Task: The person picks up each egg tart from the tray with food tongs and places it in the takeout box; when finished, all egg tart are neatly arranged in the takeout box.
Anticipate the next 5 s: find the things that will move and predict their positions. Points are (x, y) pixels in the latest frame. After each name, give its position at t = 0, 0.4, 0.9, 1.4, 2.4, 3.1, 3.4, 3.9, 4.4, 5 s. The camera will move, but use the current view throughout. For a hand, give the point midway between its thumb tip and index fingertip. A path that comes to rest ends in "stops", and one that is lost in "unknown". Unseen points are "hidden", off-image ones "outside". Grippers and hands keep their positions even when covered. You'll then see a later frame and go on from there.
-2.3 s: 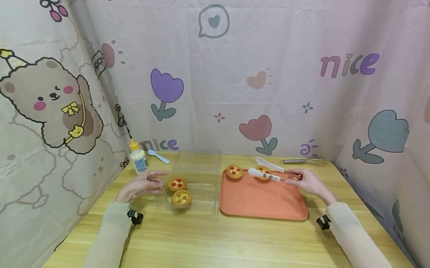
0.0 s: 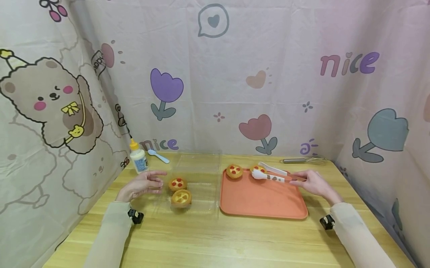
white-tipped metal food tongs: (285, 176) (278, 176) (271, 174) (262, 176) (243, 179) (233, 179) (228, 181) (224, 181) stops
egg tart with red topping: (259, 173) (251, 172) (241, 171) (233, 173) (213, 175) (205, 178) (201, 181) (199, 182) (197, 184) (197, 185)
right hand: (287, 179) (280, 179) (272, 178) (263, 180) (243, 182) (232, 183) (227, 185) (223, 185) stops

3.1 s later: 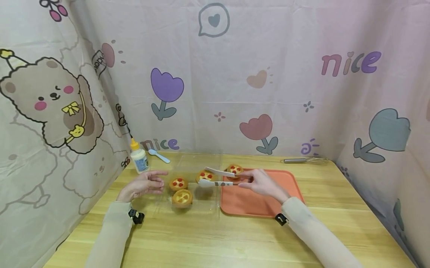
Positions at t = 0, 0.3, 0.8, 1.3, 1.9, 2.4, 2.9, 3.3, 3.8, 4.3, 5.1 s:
white-tipped metal food tongs: (233, 179) (228, 181) (225, 181) (222, 181) (222, 180) (223, 180) (223, 180) (227, 179) (238, 178) (248, 173) (259, 172)
egg tart with red topping: (206, 178) (202, 181) (199, 182) (197, 184) stops
right hand: (233, 183) (228, 185) (223, 185) (221, 186) (220, 184) (222, 184) (222, 183) (228, 182) (238, 181) (248, 176) (259, 174)

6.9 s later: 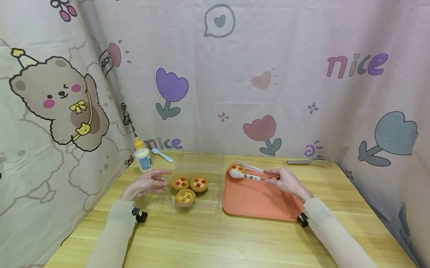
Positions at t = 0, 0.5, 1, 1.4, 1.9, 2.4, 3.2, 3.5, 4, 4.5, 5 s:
white-tipped metal food tongs: (262, 175) (260, 173) (258, 173) (256, 174) (250, 177) (242, 181) (236, 185) (236, 184) (232, 184) (236, 183) (240, 181)
egg tart with red topping: (236, 171) (233, 168) (231, 168) (228, 169) (219, 174) (213, 183) (209, 195) (208, 196) stops
right hand: (262, 178) (259, 177) (259, 176) (256, 177) (251, 180) (243, 184) (236, 186) (235, 185) (232, 186) (235, 184) (240, 182)

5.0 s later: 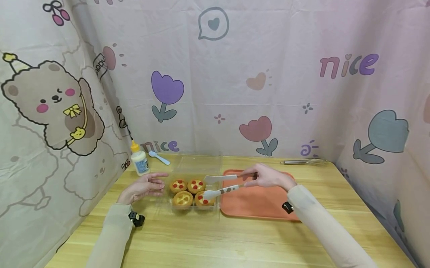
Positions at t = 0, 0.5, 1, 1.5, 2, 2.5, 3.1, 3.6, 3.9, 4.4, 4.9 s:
white-tipped metal food tongs: (237, 182) (248, 180) (256, 181) (267, 180) (279, 180) (296, 177) (313, 180) (317, 183) (316, 187) (313, 187) (313, 187)
right hand: (237, 183) (248, 182) (256, 183) (268, 184) (280, 184) (298, 182) (316, 186) (322, 190) (319, 192) stops

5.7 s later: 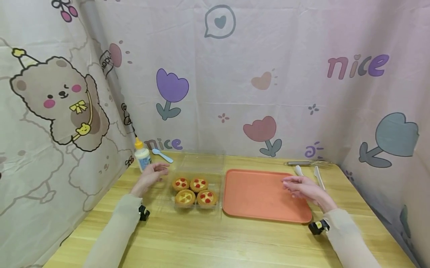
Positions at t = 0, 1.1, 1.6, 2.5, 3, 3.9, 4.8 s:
left hand: (162, 169) (169, 165) (170, 165) (168, 160) (168, 162) (158, 163) (157, 183)
right hand: (281, 184) (225, 173) (219, 169) (219, 161) (219, 159) (218, 169) (218, 188)

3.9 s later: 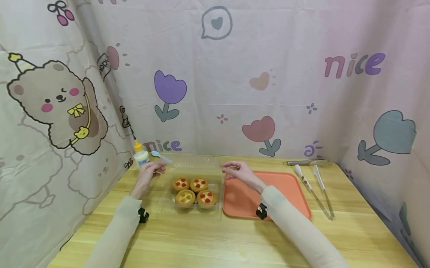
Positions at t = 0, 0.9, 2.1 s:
left hand: (158, 165) (157, 184) (155, 195)
right hand: (218, 169) (218, 189) (216, 197)

